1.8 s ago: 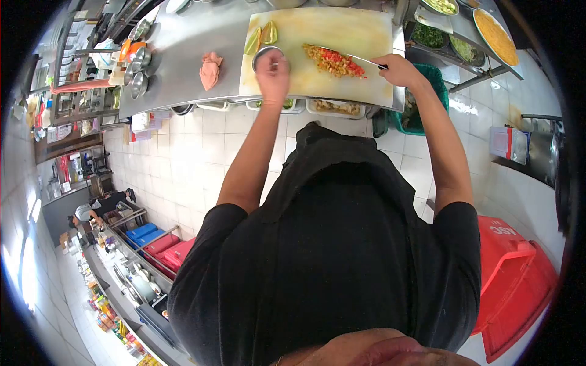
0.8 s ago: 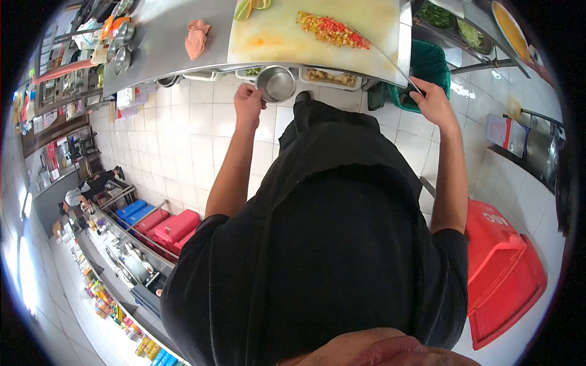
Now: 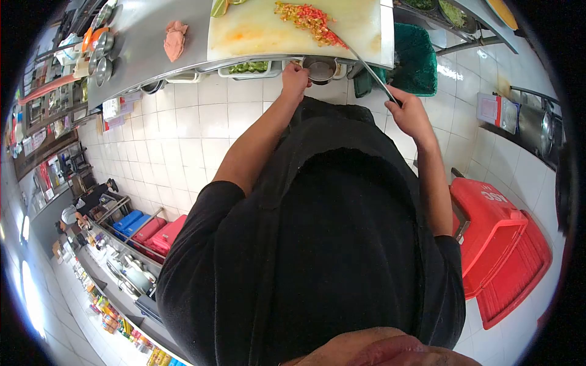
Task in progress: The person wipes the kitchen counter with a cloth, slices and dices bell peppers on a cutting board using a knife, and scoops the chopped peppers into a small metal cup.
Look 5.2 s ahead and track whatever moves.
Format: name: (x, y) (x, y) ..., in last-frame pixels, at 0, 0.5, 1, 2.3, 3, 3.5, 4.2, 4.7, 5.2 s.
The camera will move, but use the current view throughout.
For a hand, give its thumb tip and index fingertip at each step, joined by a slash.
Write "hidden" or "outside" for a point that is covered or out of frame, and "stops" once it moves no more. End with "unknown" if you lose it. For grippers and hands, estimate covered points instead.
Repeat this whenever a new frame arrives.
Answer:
small metal cup: (320, 70) (318, 70) (312, 69) (301, 71) (292, 71) (286, 71) (282, 71) (281, 71) (298, 70)
black-handled chef's knife: (375, 76) (357, 88) (371, 42) (354, 71) (334, 81) (327, 69) (312, 57) (352, 45) (361, 45)
diced bell peppers: (309, 21) (305, 21) (305, 19) (297, 22) (293, 21) stops
left hand: (308, 70)/(303, 71) (307, 68)/(301, 68) (300, 67)/(294, 69) (290, 70)/(285, 71) (282, 70)/(279, 71) (275, 72)/(271, 73) (271, 72)/(267, 73) (270, 74)/(266, 74) (286, 70)/(281, 70)
right hand: (387, 103)/(383, 87) (379, 121)/(375, 103) (390, 68)/(385, 55) (374, 96)/(368, 78) (363, 103)/(353, 87) (354, 86)/(343, 72) (343, 76)/(331, 63) (373, 63)/(365, 48) (379, 65)/(373, 50)

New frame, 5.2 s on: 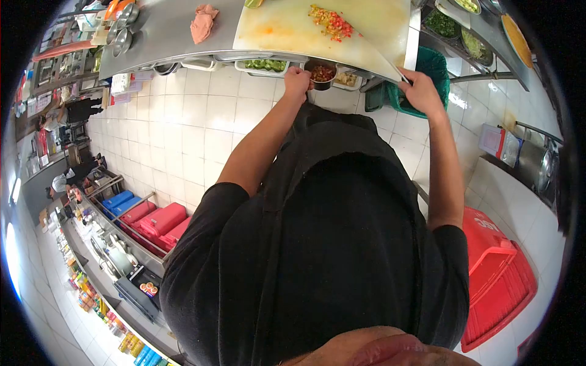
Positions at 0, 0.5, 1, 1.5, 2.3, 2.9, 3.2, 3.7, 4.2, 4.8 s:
small metal cup: (320, 74) (325, 74) (324, 74) (320, 73) (316, 72) (315, 72) (312, 72) (306, 71) stops
black-handled chef's knife: (387, 61) (391, 74) (367, 93) (386, 47) (375, 81) (365, 87) (360, 76) (349, 81) (346, 73) (358, 30)
diced bell peppers: (331, 23) (330, 25) (325, 31) (324, 26) (321, 33) (316, 30) (315, 28) (311, 35) (316, 22) (316, 24)
left hand: (309, 72)/(304, 71) (314, 71)/(310, 71) (313, 71)/(309, 71) (308, 71)/(303, 71) (305, 70)/(300, 70) (304, 71)/(300, 70) (300, 70)/(296, 70) (295, 70)/(291, 70) stops
right hand: (401, 83)/(397, 68) (402, 97)/(400, 81) (386, 124)/(383, 105) (400, 73)/(396, 59) (387, 104)/(383, 87) (381, 114)/(377, 95) (381, 101)/(375, 85) (375, 105)/(366, 90) (373, 94)/(363, 78) (383, 52)/(373, 40)

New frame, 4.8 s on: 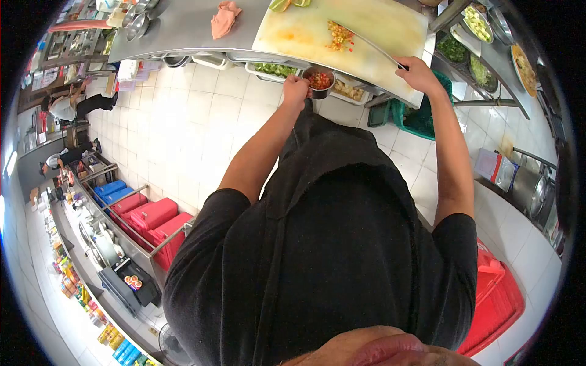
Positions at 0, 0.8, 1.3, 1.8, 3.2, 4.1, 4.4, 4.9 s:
small metal cup: (318, 82) (324, 82) (325, 83) (318, 82) (305, 79) (277, 88) (259, 72) (246, 40)
black-handled chef's knife: (377, 48) (387, 87) (367, 104) (373, 68) (346, 81) (384, 92) (384, 51) (367, 31)
diced bell peppers: (341, 37) (334, 49) (325, 60) (324, 50) (305, 77) (279, 88) (257, 72) (247, 40)
left hand: (307, 81)/(302, 80) (313, 80)/(309, 80) (314, 80)/(310, 79) (307, 79)/(303, 79) (295, 79)/(291, 78) (267, 94)/(262, 95) (248, 83)/(241, 85) (236, 51)/(232, 53)
right hand: (398, 72)/(390, 59) (400, 109)/(395, 92) (382, 132)/(378, 116) (390, 94)/(385, 81) (368, 106)/(358, 91) (408, 119)/(398, 100) (401, 82)/(402, 70) (352, 46)/(355, 33)

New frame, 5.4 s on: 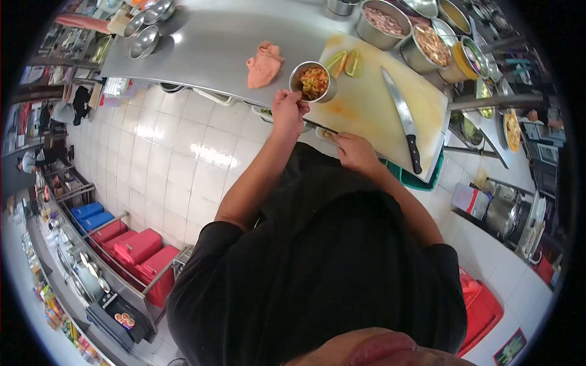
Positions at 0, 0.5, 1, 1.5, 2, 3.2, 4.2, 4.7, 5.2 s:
small metal cup: (313, 82) (302, 82) (262, 86) (274, 84) (359, 86) (407, 109) (282, 110) (219, 112) (173, 84)
diced bell peppers: (313, 82) (303, 82) (263, 87) (274, 84) (359, 85) (407, 108) (283, 109) (219, 112) (174, 83)
oval plate of crispy noodles: (512, 131) (512, 131) (512, 131) (512, 131) (512, 131) (507, 156) (418, 67) outside outside
left hand: (299, 91)/(291, 92) (289, 89)/(281, 92) (252, 95)/(246, 98) (260, 93)/(252, 96) (348, 92)/(342, 93) (401, 111)/(397, 110) (272, 119)/(266, 123) (214, 123)/(211, 128) (171, 93)/(168, 98)
right hand: (341, 147)/(336, 134) (311, 119)/(305, 104) (313, 117)/(317, 117) (371, 102)/(371, 98) (498, 145)/(495, 142) (498, 170)/(501, 168) (432, 102)/(433, 91) (311, 9)/(313, 2) outside

